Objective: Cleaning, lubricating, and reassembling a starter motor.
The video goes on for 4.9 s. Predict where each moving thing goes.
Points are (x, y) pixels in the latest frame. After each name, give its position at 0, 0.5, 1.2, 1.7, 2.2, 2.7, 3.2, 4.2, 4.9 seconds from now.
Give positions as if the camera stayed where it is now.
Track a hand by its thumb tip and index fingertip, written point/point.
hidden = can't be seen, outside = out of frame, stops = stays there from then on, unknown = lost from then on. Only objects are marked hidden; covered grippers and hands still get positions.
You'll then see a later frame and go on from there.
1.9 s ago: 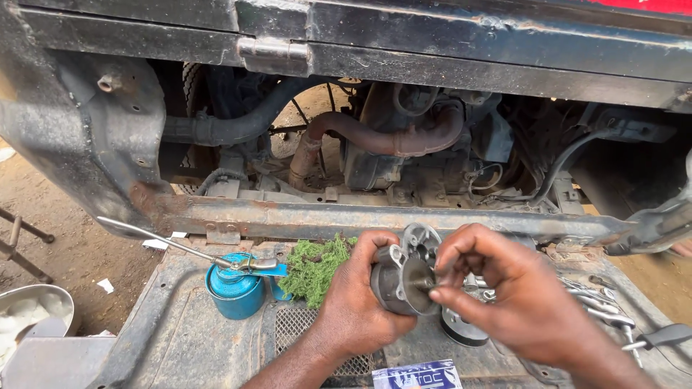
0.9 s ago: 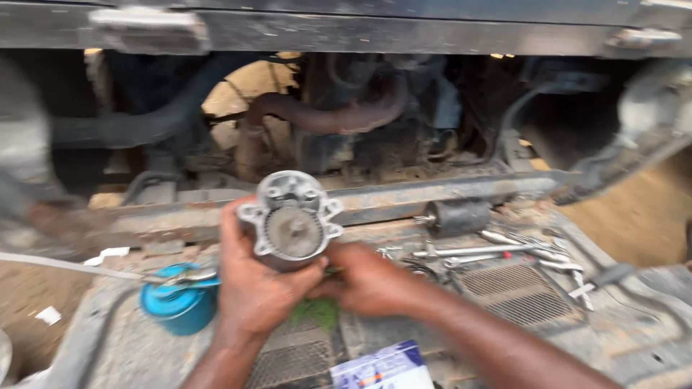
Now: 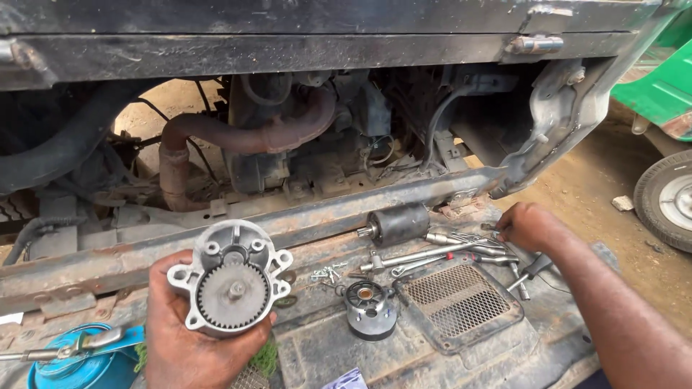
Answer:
dark starter gear housing: (231, 281) (252, 273) (254, 268) (252, 270) (255, 274) (252, 271) (250, 264) (310, 245) (330, 263)
silver cover plate with brass bushing: (370, 308) (370, 308) (370, 308) (370, 308) (369, 305) (368, 296) (343, 313) (426, 268) (410, 289)
left hand: (269, 312)/(205, 256) (289, 307)/(226, 250) (291, 306)/(231, 246) (288, 313)/(229, 248) (284, 312)/(229, 250) (277, 307)/(232, 248) (277, 301)/(220, 248) (337, 278)/(284, 241) (335, 290)/(301, 250)
right hand: (501, 235)/(502, 225) (499, 229)/(504, 223) (297, 282)/(292, 261) (333, 273)/(314, 255) (366, 342)/(353, 252) (366, 339)/(353, 244) (358, 361)/(335, 265) (425, 313)/(428, 222) (410, 329)/(402, 238)

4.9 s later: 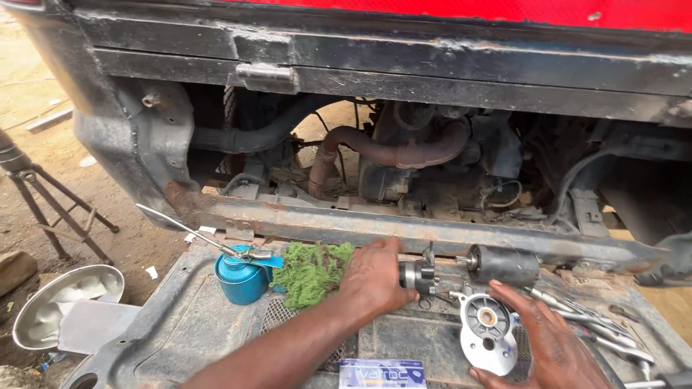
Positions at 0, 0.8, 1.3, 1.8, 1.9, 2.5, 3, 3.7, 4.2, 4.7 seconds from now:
silver cover plate with brass bushing: (488, 332) (400, 331) (93, 246) (127, 215) (121, 216) (116, 216) (120, 217) (127, 219) (127, 217) (222, 240)
left hand: (413, 299)/(395, 255) (292, 320)/(311, 301) (27, 227)/(114, 214) (90, 190)/(137, 192) (86, 191)/(132, 192) (83, 194)/(135, 192) (79, 189)/(137, 193) (103, 187)/(138, 202) (88, 188)/(112, 204) unknown
right hand: (477, 373)/(494, 281) (418, 374)/(418, 280) (241, 261)/(257, 225) (265, 252)/(259, 259) (266, 254)/(260, 258) (269, 248)/(264, 258) (270, 255)/(265, 264) (276, 253)/(268, 255) (279, 250)/(277, 244) (525, 273)/(500, 265)

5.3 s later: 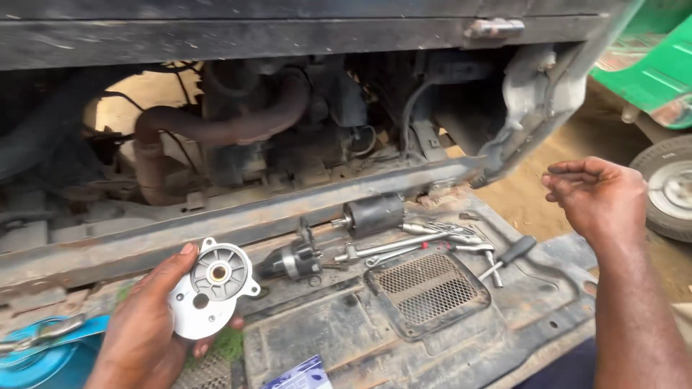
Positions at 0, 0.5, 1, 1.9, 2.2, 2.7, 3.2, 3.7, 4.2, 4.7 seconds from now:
silver cover plate with brass bushing: (212, 287) (227, 290) (245, 288) (247, 289) (271, 308) (274, 310) (282, 299) (278, 294) (292, 311) (380, 241)
thin grey gasket: hidden hidden (480, 214) (312, 289) (280, 293) (275, 305) (282, 299) (278, 294) (292, 311) (380, 241)
left hand: (188, 246)/(222, 253) (203, 249)/(228, 257) (222, 244)/(245, 263) (195, 248)/(259, 255) (214, 251)/(274, 264) (240, 263)/(279, 266) (252, 289)/(278, 265) (239, 271)/(278, 261) (264, 261)/(301, 273) (308, 294)/(290, 225)
right hand: (547, 174)/(550, 171) (473, 239)/(471, 227) (491, 217)/(490, 212) (350, 257)/(342, 254) (288, 259)/(281, 257) (275, 268)/(262, 259) (311, 275)/(298, 253) (322, 250)/(299, 258) (330, 284)/(320, 290) (411, 230)/(400, 232)

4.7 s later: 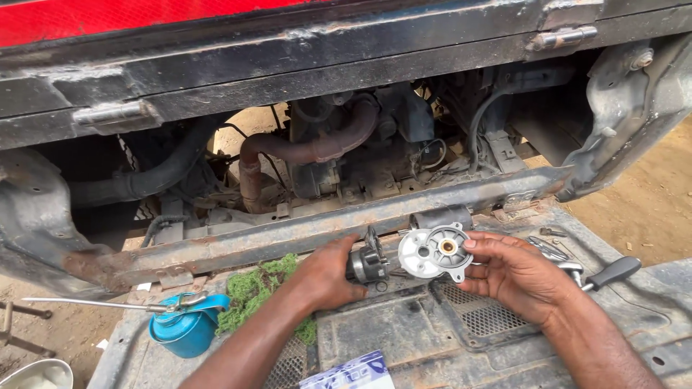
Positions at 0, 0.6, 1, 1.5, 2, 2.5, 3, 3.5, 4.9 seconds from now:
dark starter gear housing: (365, 264) (368, 236) (371, 272) (382, 286) (386, 286) (386, 287) (384, 283) (378, 281) (383, 288)
silver cover plate with brass bushing: (436, 252) (447, 238) (423, 262) (419, 279) (423, 280) (420, 282) (418, 278) (412, 282) (422, 287)
thin grey gasket: (436, 252) (447, 238) (423, 262) (417, 279) (421, 280) (418, 281) (416, 277) (410, 282) (420, 287)
left hand: (365, 297)/(352, 233) (383, 279)/(359, 213) (379, 269)/(372, 253) (392, 275)/(382, 267) (391, 270)/(383, 266) (395, 272)/(383, 266) (390, 268)/(383, 263) (382, 264)/(378, 263) (390, 278)/(385, 264)
right hand: (467, 243)/(457, 245) (477, 236)/(472, 236) (455, 253)/(447, 245) (425, 268)/(431, 263) (426, 268)/(431, 263) (417, 276)/(424, 266) (416, 273)/(421, 259) (427, 290)/(413, 264) (432, 261)/(412, 255)

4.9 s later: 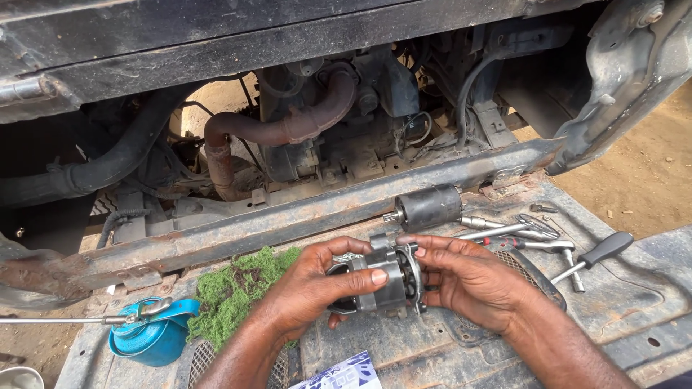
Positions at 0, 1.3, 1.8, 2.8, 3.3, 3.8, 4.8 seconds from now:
dark starter gear housing: (370, 282) (368, 285) (371, 274) (382, 272) (371, 265) (262, 225) (274, 261)
silver cover plate with brass bushing: (412, 277) (403, 282) (412, 260) (390, 243) (370, 234) (261, 197) (292, 251)
left hand: (377, 273)/(371, 255) (371, 280)/(372, 259) (362, 264)/(376, 242) (358, 288)/(358, 226) (369, 305)/(361, 203) (293, 253)/(245, 160) (301, 301)/(285, 224)
right hand: (421, 249)/(400, 243) (413, 271)/(400, 253) (420, 262)/(407, 228) (421, 290)/(427, 269) (426, 263)/(420, 255) (336, 227)/(330, 209) (377, 256)/(369, 250)

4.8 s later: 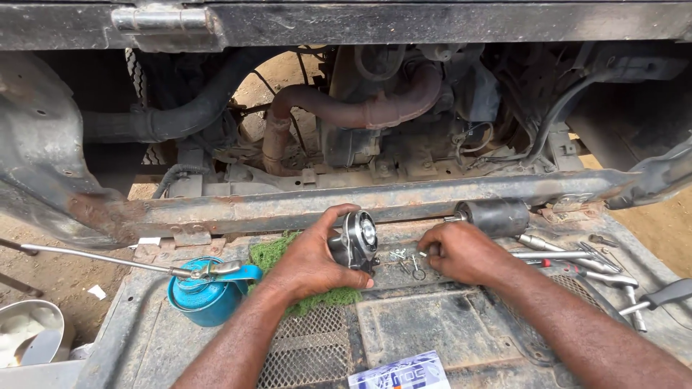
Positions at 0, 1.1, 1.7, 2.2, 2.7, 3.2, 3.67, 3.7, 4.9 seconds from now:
dark starter gear housing: (344, 244) (351, 251) (353, 256) (354, 254) (358, 258) (343, 236) (342, 261) (339, 261) (357, 277)
silver cover plate with brass bushing: (363, 238) (366, 250) (369, 254) (369, 252) (372, 255) (357, 232) (357, 252) (354, 252) (367, 274)
small silver bolt: hidden hidden hidden (425, 250) (411, 255) (411, 251) (414, 242) (414, 242) (406, 223)
left hand: (370, 290)/(357, 209) (368, 301)/(363, 221) (368, 304)/(363, 222) (373, 302)/(363, 222) (371, 303)/(370, 221) (372, 274)/(351, 208) (368, 281)/(345, 240) (368, 278)/(344, 240) (384, 233)/(386, 223)
right hand: (434, 260)/(424, 252) (409, 256)/(404, 250) (402, 265)/(395, 258) (418, 243)/(418, 243) (412, 243)/(410, 243) (412, 236)/(411, 235) (415, 228)/(413, 227) (415, 229)/(412, 227) (418, 225)/(410, 215)

